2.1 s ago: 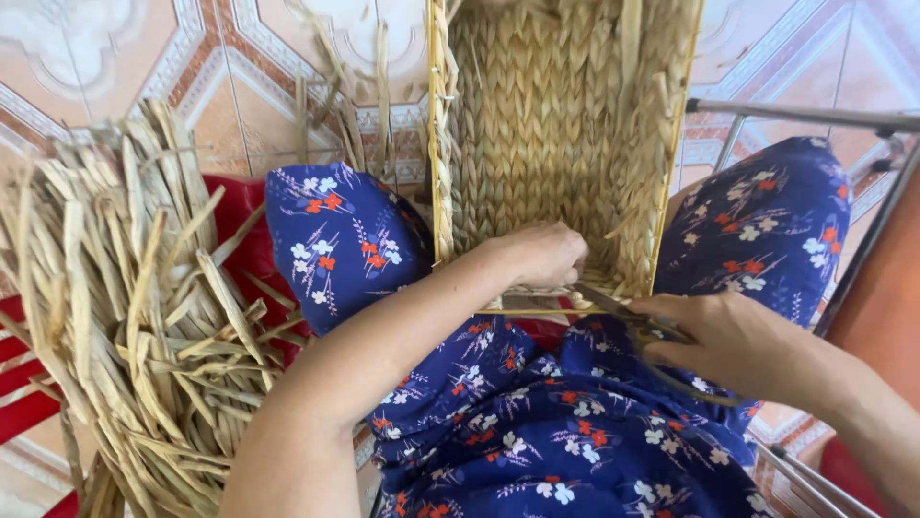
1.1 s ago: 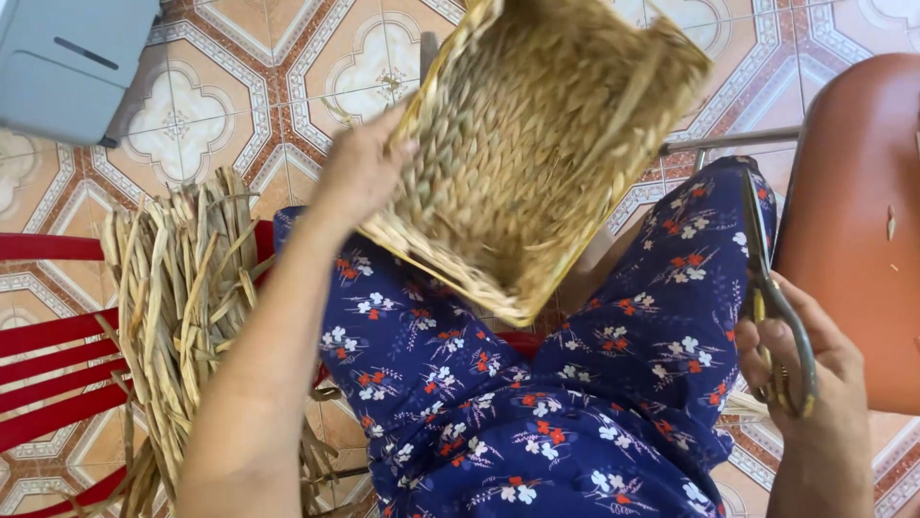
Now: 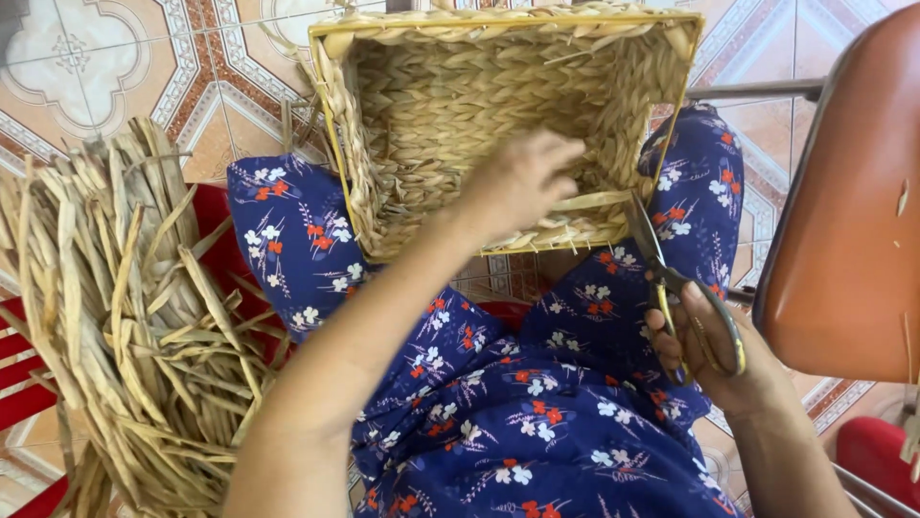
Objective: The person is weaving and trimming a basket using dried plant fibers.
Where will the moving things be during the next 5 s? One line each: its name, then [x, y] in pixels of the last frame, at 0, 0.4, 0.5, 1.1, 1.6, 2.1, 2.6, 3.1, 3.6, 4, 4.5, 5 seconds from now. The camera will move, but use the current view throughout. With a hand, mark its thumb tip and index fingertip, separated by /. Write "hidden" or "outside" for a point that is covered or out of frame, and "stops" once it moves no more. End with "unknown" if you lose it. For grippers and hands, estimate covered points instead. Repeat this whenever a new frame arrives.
large metal scissors: [667, 281] [663, 256] [658, 255] [660, 288] [648, 280] [675, 291] [608, 279] [623, 260] [604, 243] [604, 241] [610, 236] [599, 245]
long dried fiber strip: [582, 203] [601, 197] [596, 197] [584, 190] [589, 201] [578, 179] [575, 187] [567, 172] [559, 160] [552, 156] [532, 131] [560, 186]
left hand: [576, 178]/[582, 145] [597, 200]/[585, 202] [581, 193]/[571, 196] [578, 206]/[565, 207] [585, 217]/[567, 212] [559, 214]/[565, 203] [564, 215]/[560, 217] [549, 201]/[544, 205] [538, 195]/[537, 198] [529, 195]/[530, 196] [514, 181]/[507, 175] [518, 214]/[514, 218]
right hand: [695, 286]/[659, 295] [675, 257]/[648, 262] [671, 260]/[648, 261] [652, 331]/[669, 277] [653, 316]/[659, 260] [671, 340]/[682, 284] [613, 316]/[617, 262] [627, 320]/[637, 252] [622, 281]/[610, 220] [618, 279]/[610, 219] [613, 275]/[607, 223] [612, 291]/[603, 224]

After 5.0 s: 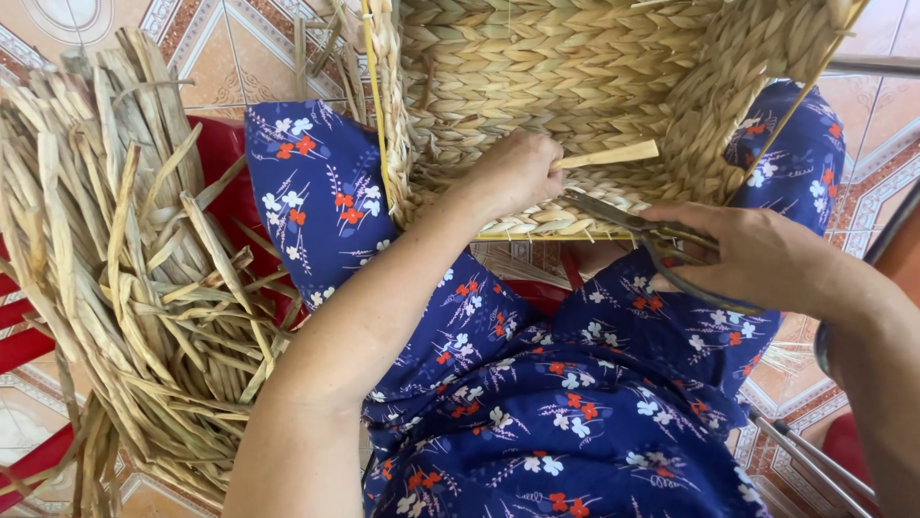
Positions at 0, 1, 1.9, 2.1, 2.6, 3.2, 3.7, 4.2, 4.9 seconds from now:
large metal scissors: [643, 230] [589, 241] [613, 216] [602, 213] [605, 203] [606, 230] [539, 222] [591, 212] [534, 204]
long dried fiber strip: [601, 157] [537, 162] [563, 165] [569, 152] [541, 157] [532, 178] [526, 154] [524, 164] [517, 144]
left hand: [549, 185]/[543, 188] [491, 187]/[479, 188] [507, 167]/[508, 172] [519, 165]/[516, 164] [495, 160]/[502, 163] [473, 189]/[470, 179] [477, 179]/[476, 163] [476, 172]/[479, 170] [473, 163]/[464, 152]
right hand: [652, 283]/[649, 206] [599, 283]/[583, 218] [615, 260]/[623, 196] [602, 248]/[610, 192] [606, 242]/[614, 179] [610, 286]/[610, 212] [540, 272]/[536, 209] [591, 258]/[594, 188] [537, 237]/[537, 190]

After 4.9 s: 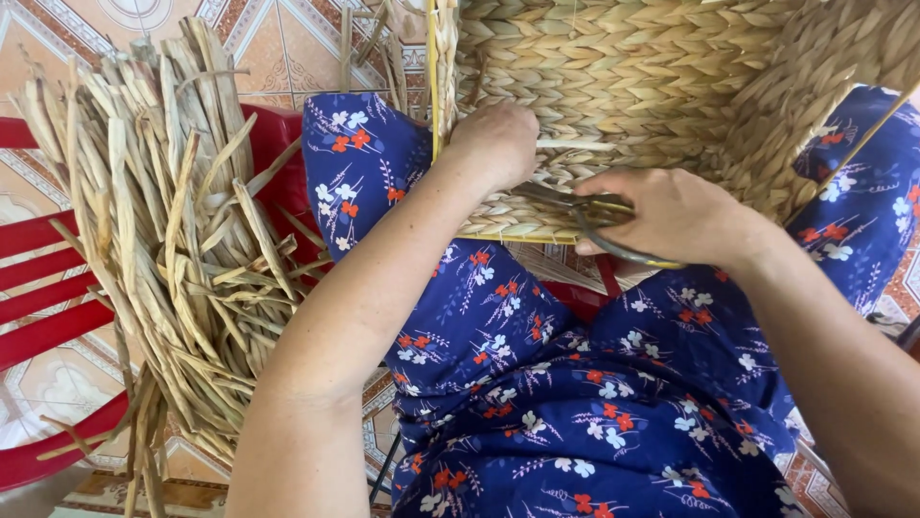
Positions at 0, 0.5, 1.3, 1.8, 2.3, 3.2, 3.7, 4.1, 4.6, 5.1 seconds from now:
woven rectangular basket: [651, 83] [651, 83] [651, 83] [651, 83] [651, 83] [651, 83] [651, 83] [651, 83] [651, 83] [658, 59]
large metal scissors: [582, 209] [591, 196] [567, 186] [568, 184] [558, 186] [560, 187] [601, 189] [599, 192] outside outside
long dried fiber strip: [568, 145] [557, 157] [549, 150] [547, 150] [546, 147] [544, 155] [561, 167] [558, 154] [342, 15] hidden
left hand: [521, 163]/[513, 151] [501, 158]/[500, 141] [501, 158]/[500, 141] [497, 157]/[499, 137] [504, 148]/[500, 136] [499, 154]/[500, 140] [505, 155]/[505, 146] [512, 148]/[504, 137] [410, 47]/outside [451, 124]/[427, 53]
right hand: [583, 244]/[586, 194] [597, 234]/[594, 187] [563, 229]/[568, 177] [567, 226]/[573, 175] [565, 214]/[557, 175] [560, 227]/[557, 178] [613, 218]/[600, 175] [617, 226]/[602, 179] outside [917, 195]/outside

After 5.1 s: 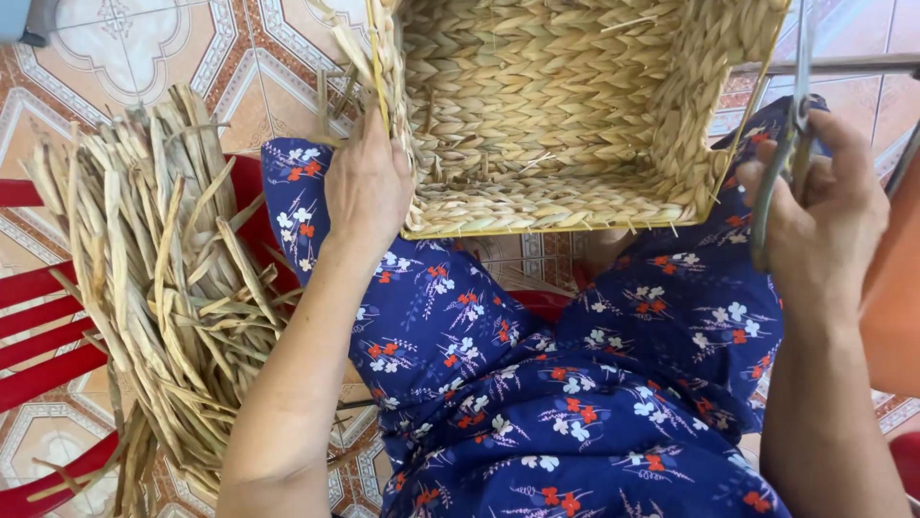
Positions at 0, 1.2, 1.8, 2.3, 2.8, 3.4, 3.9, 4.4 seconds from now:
woven rectangular basket: [561, 86] [561, 94] [565, 90] [566, 87] [566, 85] hidden hidden [506, 96]
large metal scissors: [795, 129] [660, 201] [662, 197] [673, 200] [685, 185] [870, 99] [689, 160] [660, 163]
right hand: [756, 165]/[804, 128] [659, 219]/[682, 197] [658, 222]/[691, 203] [669, 222]/[680, 189] [680, 210]/[697, 170] [798, 154]/[874, 103] [666, 188]/[684, 158] [642, 195]/[660, 157]

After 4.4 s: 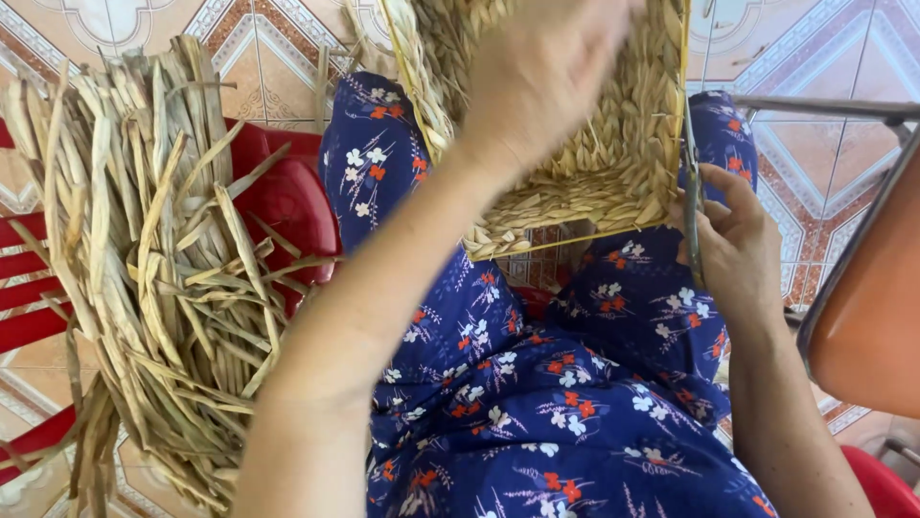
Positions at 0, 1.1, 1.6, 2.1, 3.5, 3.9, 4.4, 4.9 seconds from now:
woven rectangular basket: [553, 94] [510, 94] [510, 94] [510, 94] [536, 88] [540, 88] [575, 85] [588, 83]
large metal scissors: [691, 180] [654, 183] [646, 194] [647, 226] [665, 167] [651, 207] [642, 218] [645, 237]
left hand: [623, 21]/[625, 28] [600, 173]/[595, 176] [565, 159]/[572, 165] [542, 209]/[527, 211] [412, 2]/outside [413, 49]/[388, 16] [452, 53]/outside [541, 158]/[537, 162]
right hand: [672, 207]/[689, 174] [681, 225]/[677, 202] [676, 234]/[660, 186] [669, 270]/[669, 206] [649, 204]/[673, 147] [640, 247]/[655, 196] [628, 244]/[652, 203] [636, 273]/[674, 225]

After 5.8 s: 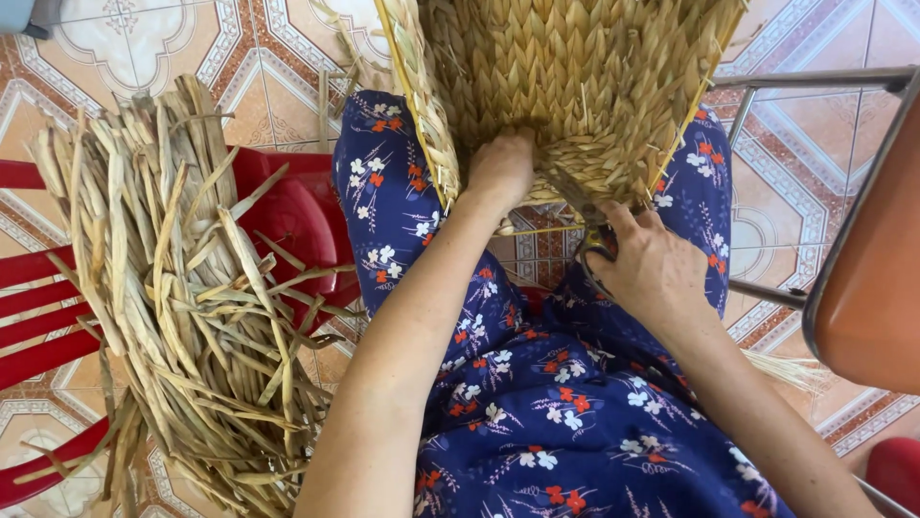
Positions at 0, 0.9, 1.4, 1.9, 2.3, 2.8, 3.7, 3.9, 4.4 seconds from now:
woven rectangular basket: [558, 75] [558, 75] [558, 75] [558, 75] [558, 75] [558, 75] [526, 113] [521, 124] [610, 201]
large metal scissors: [592, 219] [585, 219] [588, 214] [576, 197] [581, 224] [554, 224] [535, 226] [541, 226] [599, 245]
small bunch of fiber trimmings: hidden hidden hidden hidden hidden hidden [128, 296] [134, 291] [161, 278]
left hand: [515, 166]/[522, 157] [509, 122]/[520, 114] [505, 158]/[506, 158] [518, 144]/[532, 141] [504, 161]/[506, 158] [517, 170]/[511, 169] [154, 307]/[160, 304] [156, 309]/[168, 304] [184, 292]/[190, 283]
right hand: [586, 261]/[605, 203] [583, 248]/[600, 206] [578, 250]/[608, 195] [562, 232]/[597, 190] [583, 252]/[597, 208] [545, 256]/[568, 205] [531, 243]/[546, 213] [534, 246]/[555, 223] [578, 256]/[601, 237]

